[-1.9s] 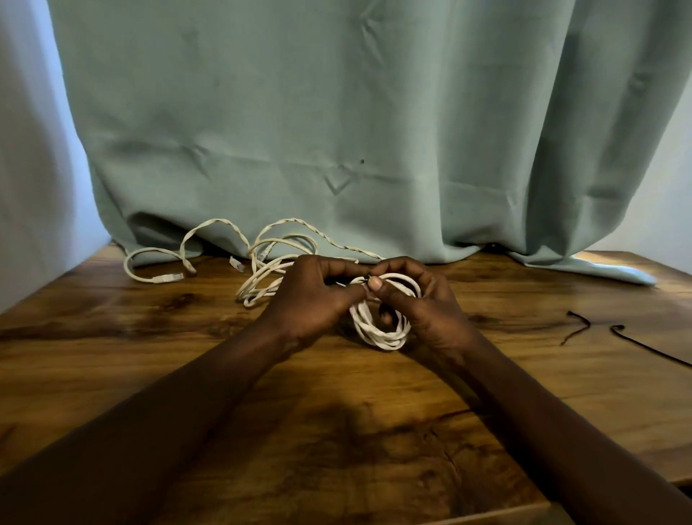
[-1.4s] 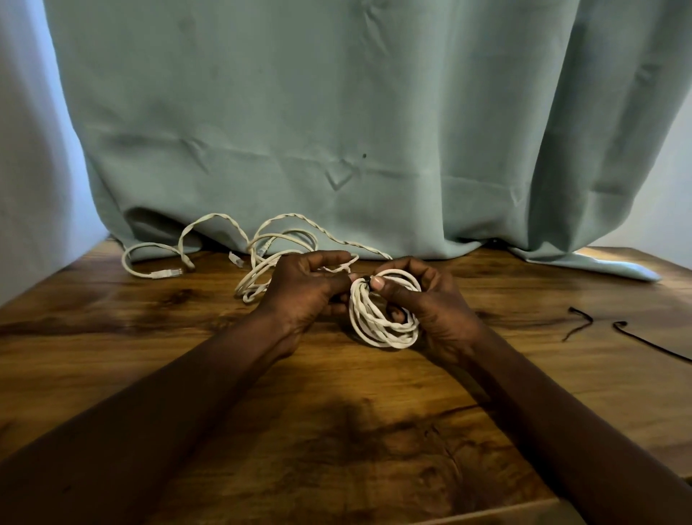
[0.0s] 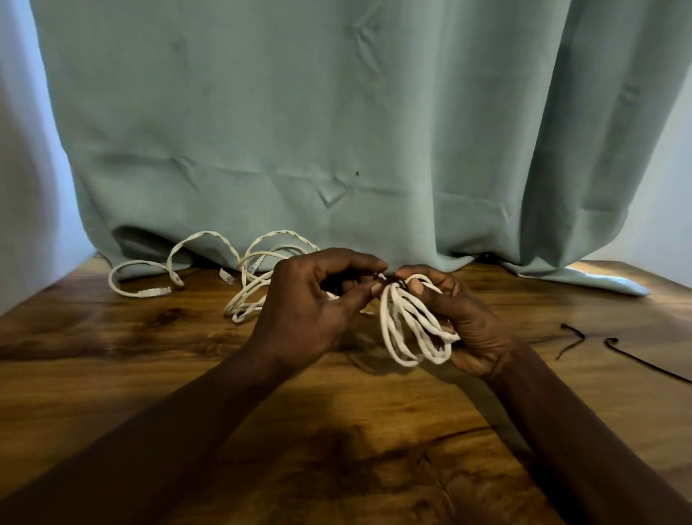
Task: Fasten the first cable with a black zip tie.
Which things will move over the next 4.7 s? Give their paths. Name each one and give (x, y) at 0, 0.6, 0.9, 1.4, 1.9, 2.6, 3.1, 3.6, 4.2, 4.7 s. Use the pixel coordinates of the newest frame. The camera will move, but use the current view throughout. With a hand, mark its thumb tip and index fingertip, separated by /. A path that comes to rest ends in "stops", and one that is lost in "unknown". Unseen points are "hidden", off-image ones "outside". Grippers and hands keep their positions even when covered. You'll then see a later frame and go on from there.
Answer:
coiled white cable: (416, 323) (433, 324) (428, 325) (425, 321) (422, 318) (413, 322) (409, 328) (405, 343) (416, 335) (399, 363)
black zip tie: (393, 280) (412, 281) (408, 285) (404, 281) (401, 279) (396, 289) (387, 297) (379, 313) (393, 299) (370, 329)
left hand: (375, 285)/(380, 261) (395, 288)/(395, 270) (389, 282)/(395, 257) (384, 279)/(382, 263) (382, 280)/(391, 269) (377, 290)/(388, 284) (372, 307)/(375, 294) (370, 334)/(366, 312) (384, 308)/(397, 294) (373, 309)/(373, 309)
right hand: (414, 292)/(392, 276) (427, 302)/(410, 287) (421, 283)/(401, 275) (421, 285)/(400, 276) (420, 284)/(400, 274) (410, 295)/(395, 285) (400, 304)/(386, 291) (390, 316)/(376, 306) (406, 308)/(394, 295) (373, 333)/(365, 324)

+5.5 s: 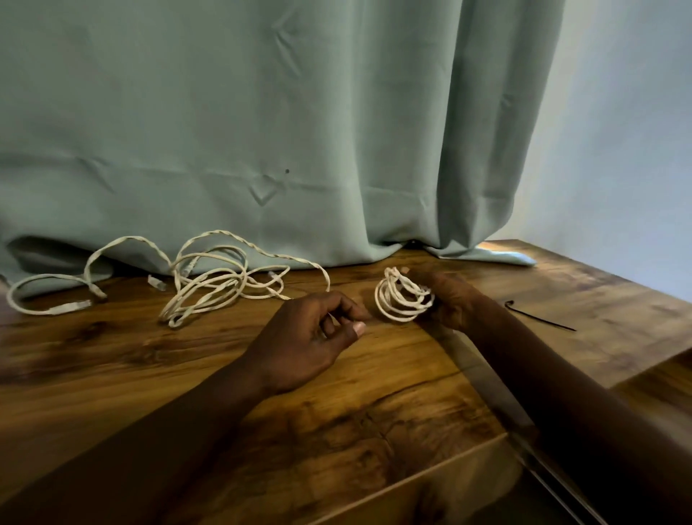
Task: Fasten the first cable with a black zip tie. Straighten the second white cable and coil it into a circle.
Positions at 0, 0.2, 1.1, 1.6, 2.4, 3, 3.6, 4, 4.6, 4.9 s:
twisted white cable: (254, 248) (254, 248) (254, 248) (255, 220) (349, 225) (266, 260) (337, 224) (321, 208) (254, 243) (257, 204)
smooth white cable: (203, 287) (203, 287) (203, 287) (203, 287) (203, 287) (203, 287) (155, 257) (180, 272) (159, 304) (159, 304)
left hand: (361, 326)/(363, 318) (353, 333)/(355, 327) (268, 273)/(253, 237) (193, 263)/(189, 242) (253, 261)/(239, 259) (213, 265)/(224, 233) (149, 305)/(118, 280) (169, 276)/(143, 235) (226, 236)/(230, 234) (213, 266)/(213, 272)
right hand: (400, 276)/(392, 280) (400, 274)/(406, 283) (266, 279)/(300, 232) (302, 242)/(289, 258) (325, 219)/(295, 231) (222, 276)/(224, 245) (328, 246)/(325, 241) (316, 227)/(300, 235) (188, 277)/(183, 265) (251, 233)/(231, 253)

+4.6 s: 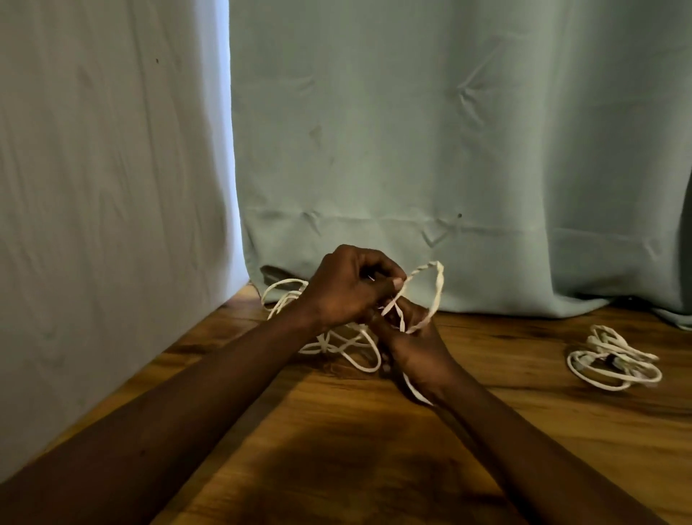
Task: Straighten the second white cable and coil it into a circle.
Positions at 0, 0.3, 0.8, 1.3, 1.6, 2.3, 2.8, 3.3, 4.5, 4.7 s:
twisted white cable: (416, 303) (439, 284) (515, 252) (526, 218) (372, 305) (414, 476) (425, 314) (516, 260) (386, 314) (395, 306)
smooth white cable: (335, 341) (335, 341) (317, 316) (362, 343) (344, 359) (349, 364) (343, 311) (279, 277) (308, 302) (321, 305)
left hand: (396, 279)/(399, 277) (383, 303)/(381, 307) (305, 286)/(292, 308) (273, 302)/(259, 300) (314, 280)/(327, 293) (357, 326)/(348, 343) (342, 318)/(351, 311) (262, 272)/(261, 276) (282, 291)/(264, 264) (317, 274)/(319, 266)
right hand: (363, 310)/(360, 300) (418, 278)/(398, 294) (521, 222)/(507, 233) (535, 165)/(532, 182) (334, 326)/(368, 317) (348, 464)/(371, 371) (402, 318)/(402, 309) (495, 264)/(506, 245) (371, 322)/(371, 304) (382, 310)/(373, 286)

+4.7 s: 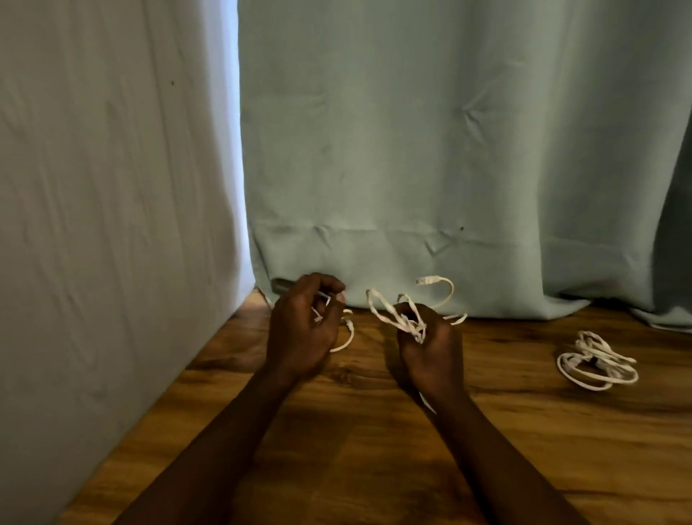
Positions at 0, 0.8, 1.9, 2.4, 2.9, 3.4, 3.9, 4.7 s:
twisted white cable: (411, 322) (437, 332) (403, 368) (423, 395) (404, 371) (427, 355) (435, 351) (491, 388)
smooth white cable: (342, 322) (331, 310) stops
left hand: (340, 295)/(341, 287) (396, 281)/(405, 273) (434, 301)/(421, 293) (455, 337)/(451, 341) (445, 320)/(443, 325) (441, 304)/(452, 299) (439, 300)/(437, 299) (420, 322)/(420, 311)
right hand: (397, 324)/(391, 304) (434, 351)/(439, 303) (480, 281)/(491, 304) (476, 280)/(456, 287) (443, 298)/(447, 327) (453, 296)/(453, 331) (461, 294)/(485, 321) (535, 281)/(543, 309)

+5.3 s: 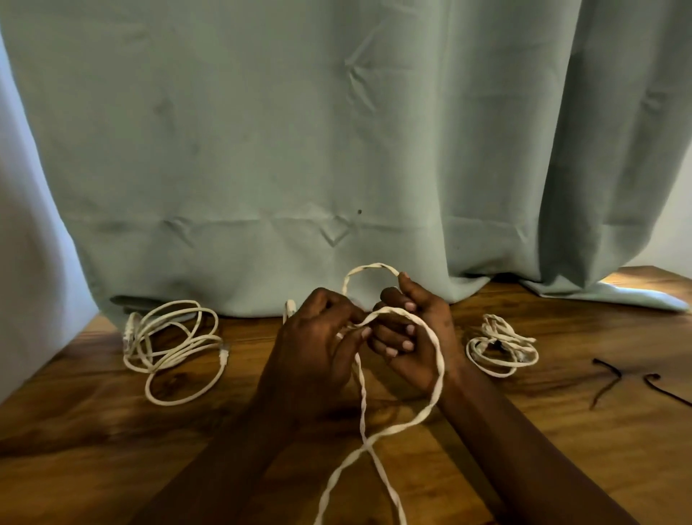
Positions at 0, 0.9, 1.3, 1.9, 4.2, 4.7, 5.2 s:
twisted white cable: (405, 411) (341, 360) (334, 357) (344, 368) (373, 390) (369, 400) (350, 319)
left hand: (364, 326)/(365, 319) (340, 305)/(351, 310) (316, 282)/(330, 284) (322, 289)/(338, 295) (394, 370)/(396, 370) unknown
right hand: (396, 272)/(404, 307) (349, 306)/(350, 337) (333, 305)/(342, 349) (355, 293)/(387, 334) (438, 271)/(433, 288) (379, 281)/(370, 315) (358, 289)/(359, 330)

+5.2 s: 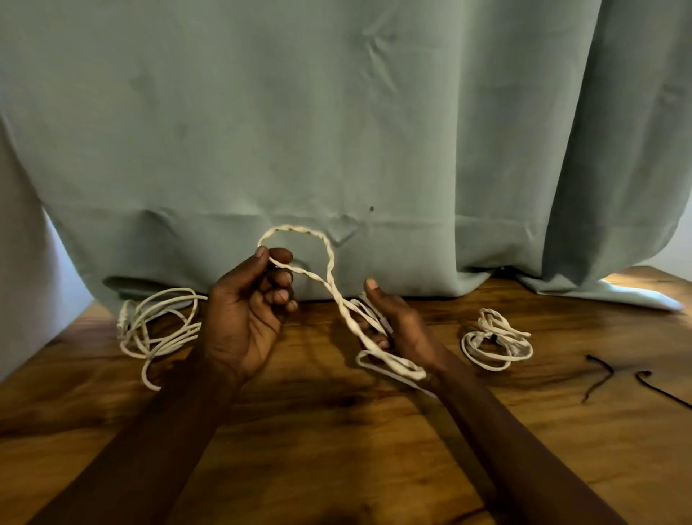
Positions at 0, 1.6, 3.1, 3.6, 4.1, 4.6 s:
twisted white cable: (348, 308) (327, 359) (382, 367) (345, 336) (333, 333) (361, 313)
left hand: (268, 254)/(293, 262) (340, 290)/(343, 320) (369, 355)/(378, 349) (351, 351)/(362, 347) (310, 273)/(310, 294) (338, 300)/(357, 329)
right hand: (358, 279)/(357, 320) (332, 303)/(363, 328) (396, 259)/(384, 293) (345, 295)/(356, 314) (344, 280)/(359, 332) (386, 275)/(392, 306)

